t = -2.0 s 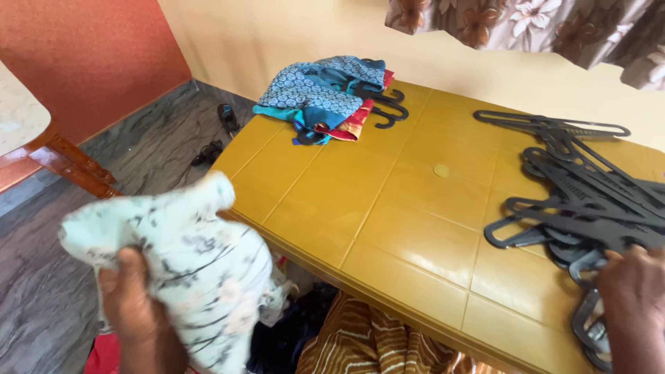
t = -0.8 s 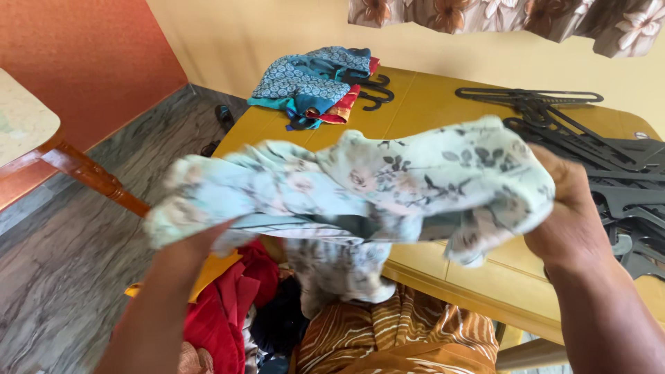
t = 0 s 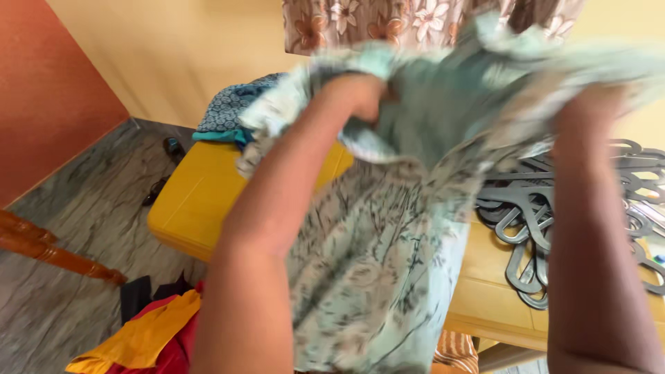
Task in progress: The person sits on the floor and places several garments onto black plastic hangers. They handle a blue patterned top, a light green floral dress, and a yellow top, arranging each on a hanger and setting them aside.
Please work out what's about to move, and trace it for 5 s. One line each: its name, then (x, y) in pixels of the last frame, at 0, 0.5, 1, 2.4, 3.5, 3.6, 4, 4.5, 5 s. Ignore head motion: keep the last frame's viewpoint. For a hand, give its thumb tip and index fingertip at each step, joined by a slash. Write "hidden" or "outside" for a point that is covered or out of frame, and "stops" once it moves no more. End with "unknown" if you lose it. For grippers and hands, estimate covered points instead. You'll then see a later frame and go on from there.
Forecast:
light green floral dress: (405, 208) (392, 221) (388, 246) (395, 226) (398, 227) (397, 228) (397, 233) (397, 235) (395, 241)
left hand: (385, 109)/(395, 87) (385, 203)/(372, 172) (357, 207)/(345, 192) (384, 152)/(374, 141) (393, 165)/(395, 154) (394, 168)/(396, 155) (394, 168)/(396, 154) (392, 163)/(391, 156) (394, 170)/(384, 169)
right hand: (542, 94)/(549, 82) (420, 219)/(427, 194) (432, 211)/(436, 217) (470, 127)/(468, 137) (415, 161)/(412, 152) (413, 167)/(411, 157) (402, 169)/(404, 146) (410, 162)/(411, 160) (403, 174)/(413, 174)

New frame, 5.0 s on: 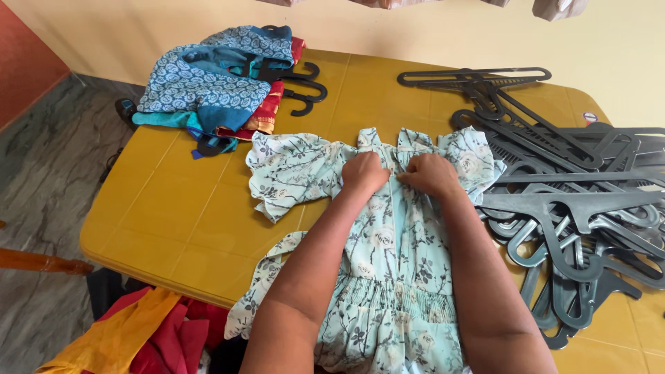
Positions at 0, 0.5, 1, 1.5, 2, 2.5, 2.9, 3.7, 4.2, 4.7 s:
black plastic hanger: (575, 206) (575, 206) (575, 206) (575, 206) (575, 206) (575, 206) (584, 206) (591, 198) (476, 126) (395, 122)
left hand: (387, 171)/(375, 168) (400, 159)/(401, 168) (399, 172)/(398, 157) (377, 168)/(382, 163) (383, 172)/(386, 149) (387, 167)/(378, 144) (389, 169)/(377, 150) (387, 171)/(377, 151) (432, 186)/(433, 155) (397, 155)/(402, 134)
right hand: (398, 177)/(410, 176) (407, 163)/(408, 169) (399, 162)/(402, 164) (397, 175)/(398, 165) (389, 174)/(394, 150) (452, 145)/(460, 137) (541, 172)/(574, 175) (570, 169)/(581, 143) (457, 131)/(441, 118) (412, 145)/(415, 133)

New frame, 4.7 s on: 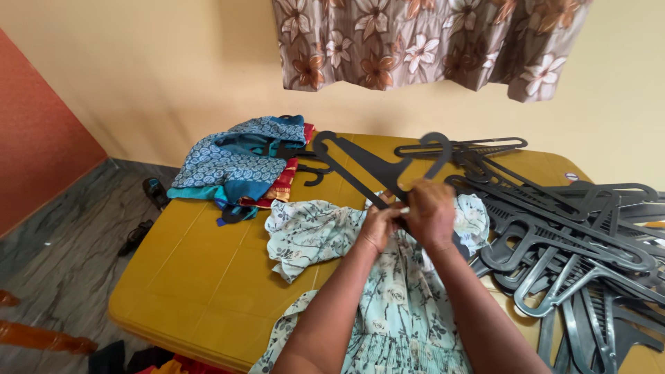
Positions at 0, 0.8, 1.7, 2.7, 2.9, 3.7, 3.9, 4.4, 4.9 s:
light green floral dress: (395, 301) (401, 290) (401, 296) (379, 295) (383, 294) (389, 294) (393, 292) (396, 290) (400, 294)
black plastic hanger: (395, 179) (477, 195) (429, 219) (383, 212) (383, 211) (376, 201) (377, 202) (379, 203) (389, 203)
left hand: (399, 206)/(402, 188) (397, 222)/(380, 210) (375, 194)/(371, 188) (362, 193)/(354, 184) (355, 192)/(348, 184) (351, 189)/(343, 183) (350, 190)/(343, 183) (351, 191)/(348, 182) (363, 191)/(360, 182)
right hand: (411, 196)/(413, 186) (492, 188)/(497, 180) (443, 214)/(444, 204) (405, 209)/(405, 206) (403, 226)/(406, 229) (442, 217)/(443, 214) (454, 213)/(458, 212) (465, 198)/(462, 202) (443, 181)/(441, 186)

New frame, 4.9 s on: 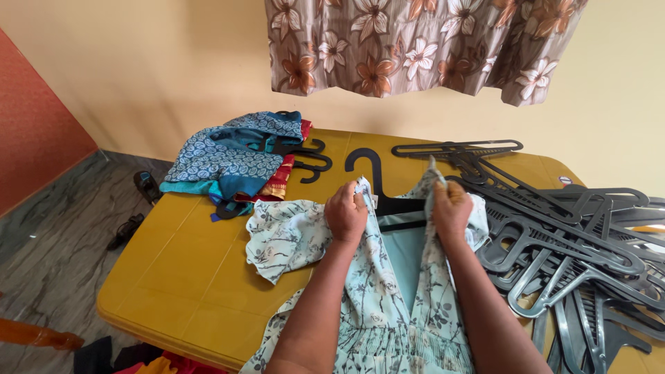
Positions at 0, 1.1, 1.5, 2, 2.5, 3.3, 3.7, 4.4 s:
light green floral dress: (393, 296) (388, 301) (386, 352) (264, 345) (112, 372) (95, 141) (243, 158) (255, 165)
black plastic hanger: (384, 205) (405, 203) (385, 214) (196, 203) (68, 204) (312, 154) (343, 147) (336, 161)
left hand: (357, 191)/(355, 182) (386, 187)/(381, 176) (357, 231)/(321, 199) (248, 342)/(195, 305) outside (281, 307)/(254, 282) (277, 303)/(249, 279) (270, 296)/(247, 273)
right hand: (438, 183)/(436, 188) (417, 219)/(418, 211) (390, 248)/(386, 238) (224, 266)/(229, 259) (74, 277)/(88, 268) (223, 149)/(229, 148) (309, 152)/(310, 153) (348, 200)/(348, 196)

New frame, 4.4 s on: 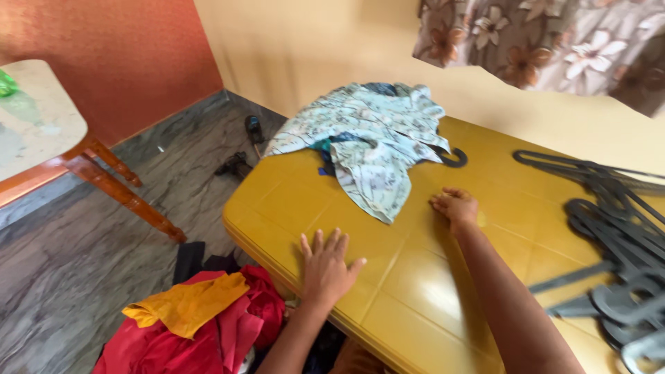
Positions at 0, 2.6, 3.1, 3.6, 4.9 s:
yellow blouse: (189, 302) (189, 302) (181, 298) (218, 282) (449, 254)
left hand: (362, 259)/(343, 232) (217, 325)/(209, 322) (217, 307)/(215, 304) (175, 246)/(172, 245) (391, 236)/(389, 223)

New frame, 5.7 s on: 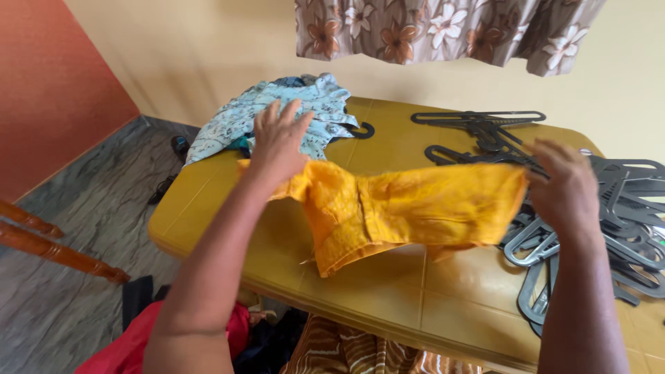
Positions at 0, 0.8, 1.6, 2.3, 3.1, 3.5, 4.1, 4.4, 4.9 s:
yellow blouse: (374, 213) (371, 220) (374, 201) (373, 229) (376, 216) (377, 217) (378, 212) stops
left hand: (304, 153)/(309, 113) (277, 230)/(289, 216) (297, 234)/(298, 228) (368, 203)/(369, 200) (365, 197)/(368, 194) (366, 197)/(368, 194) (373, 192)/(372, 189) stops
right hand: (532, 174)/(531, 149) (501, 214)/(495, 205) (506, 241)/(499, 237) (373, 204)/(374, 200) (378, 194)/(381, 193) (375, 203)/(379, 203) (381, 193)/(384, 193) stops

